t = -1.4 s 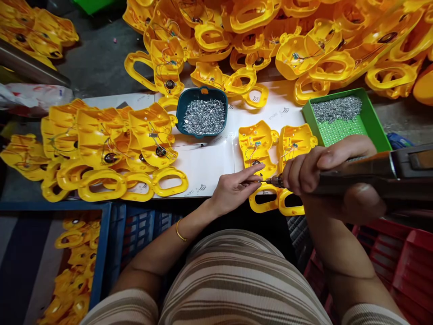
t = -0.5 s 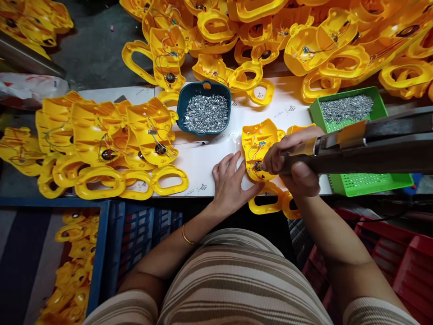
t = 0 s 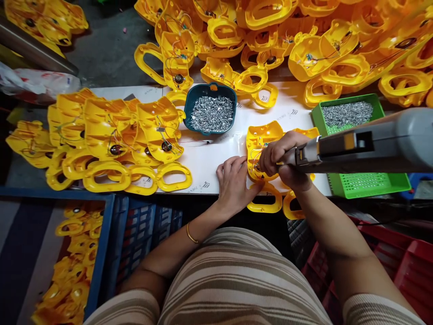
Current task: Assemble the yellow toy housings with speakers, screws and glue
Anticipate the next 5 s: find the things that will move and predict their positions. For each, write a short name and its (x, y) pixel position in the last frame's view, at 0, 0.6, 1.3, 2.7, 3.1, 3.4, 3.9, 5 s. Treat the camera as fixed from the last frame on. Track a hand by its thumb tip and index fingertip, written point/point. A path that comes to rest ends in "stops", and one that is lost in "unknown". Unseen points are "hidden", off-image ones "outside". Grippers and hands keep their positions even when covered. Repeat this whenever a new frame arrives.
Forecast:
electric screwdriver: (359, 149) hidden outside outside stops
blue glue gun: (416, 183) (416, 183) (416, 183) hidden (363, 227) (380, 228) (357, 219) (360, 221)
yellow toy housing with speaker: (261, 161) (262, 161) (256, 134) (249, 135) stops
yellow toy housing with speaker: (300, 162) (300, 162) (300, 162) (269, 176) (276, 172) (269, 174) (264, 173) (264, 174)
left hand: (261, 180)/(254, 162) (271, 194)/(267, 165) (242, 184)/(258, 189) (272, 193)/(282, 153) (292, 191)/(305, 152) (290, 196)/(299, 158) stops
right hand: (275, 172)/(279, 162) outside (421, 201)/(415, 182) unknown

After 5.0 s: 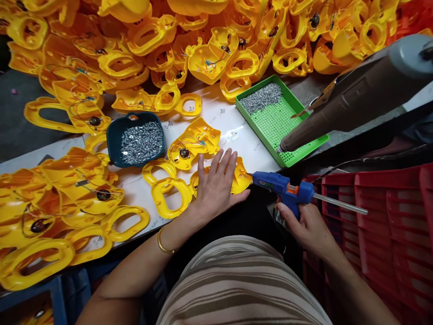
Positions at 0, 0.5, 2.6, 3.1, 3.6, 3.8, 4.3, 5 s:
blue glue gun: (286, 190) (285, 189) (255, 142) (255, 143) (277, 155) (258, 145) (257, 145) (261, 150)
left hand: (247, 188)/(237, 153) (246, 189)/(236, 153) (227, 154)/(216, 119) stops
right hand: (278, 205)/(281, 213) (280, 205)/(283, 211) (248, 156)/(252, 166) (247, 157)/(254, 166) (268, 172)/(263, 178) (249, 158)/(249, 165) (248, 157)/(248, 163) (257, 169)/(256, 170)

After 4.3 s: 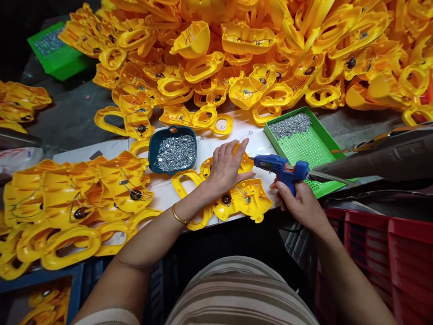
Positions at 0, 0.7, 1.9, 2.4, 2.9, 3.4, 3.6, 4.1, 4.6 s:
blue glue gun: (283, 170) (288, 176) (349, 149) stops
left hand: (252, 174)/(247, 140) (251, 173)/(246, 139) (238, 205)/(224, 181) (236, 205)/(224, 184) (256, 200)/(257, 191) (258, 198)/(257, 200) stops
right hand: (276, 183)/(272, 187) (284, 197)/(281, 196) unknown

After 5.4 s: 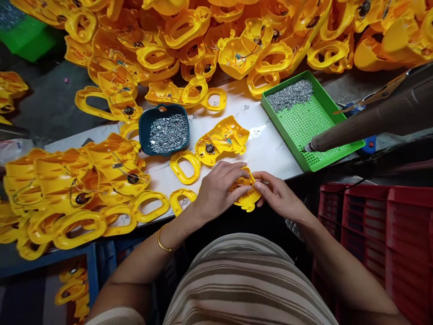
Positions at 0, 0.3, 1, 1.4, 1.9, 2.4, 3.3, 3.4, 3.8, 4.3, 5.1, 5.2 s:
yellow toy housing with speaker: (212, 147) (212, 147) (212, 147) (212, 147) (213, 155) (215, 149) (231, 144) (231, 144) (230, 143) (231, 144) (216, 142) (216, 141)
yellow toy housing with speaker: (227, 192) (225, 199) (225, 188) (220, 185) stops
left hand: (251, 186)/(249, 179) (250, 189)/(253, 174) (239, 170)/(239, 157) (203, 154)/(204, 152) (208, 155)/(210, 151) (208, 140)/(209, 138) (239, 126)/(242, 126) (239, 127)/(241, 130) (244, 132)/(242, 136) (247, 132)/(244, 137) (240, 126)/(237, 125) (241, 125)/(236, 118)
right hand: (252, 184)/(246, 179) (251, 185)/(245, 181) (255, 161)/(250, 161) (215, 136)/(212, 136) (212, 140)/(214, 142) (217, 141)/(212, 137) (240, 118)/(241, 124) (248, 116)/(246, 120) (251, 131)/(244, 135) (251, 132)/(246, 142) (235, 120)/(237, 131) (236, 118)/(237, 130)

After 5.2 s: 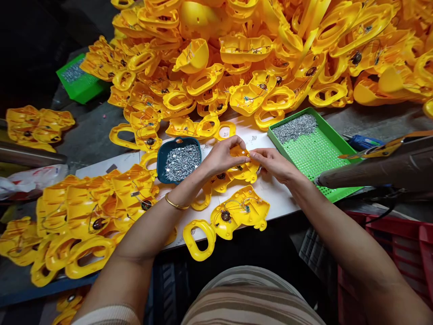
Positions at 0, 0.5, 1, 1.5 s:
yellow toy housing with speaker: (227, 173) (224, 170) (214, 177) (227, 217)
yellow toy housing with speaker: (228, 215) (228, 215) (228, 215) (229, 226)
left hand: (250, 157)/(246, 151) (250, 152)/(247, 145) (219, 185)/(228, 154) (226, 243)/(225, 215)
right hand: (245, 153)/(246, 161) (246, 147)/(247, 152) (249, 153)/(247, 163) (251, 193)/(248, 187)

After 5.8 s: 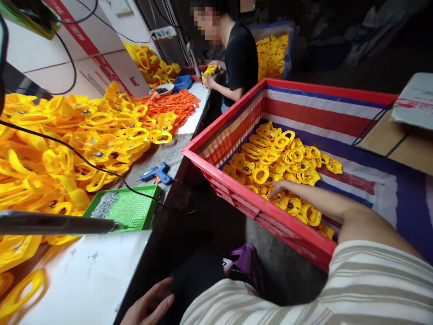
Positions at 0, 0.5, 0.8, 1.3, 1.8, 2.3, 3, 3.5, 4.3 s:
yellow toy housing with speaker: (271, 188) (274, 173) hidden hidden hidden hidden hidden hidden hidden
yellow toy housing with speaker: (271, 192) (274, 179) hidden hidden hidden hidden hidden hidden hidden
yellow toy housing with speaker: hidden hidden outside outside outside outside outside (83, 298) (54, 311)

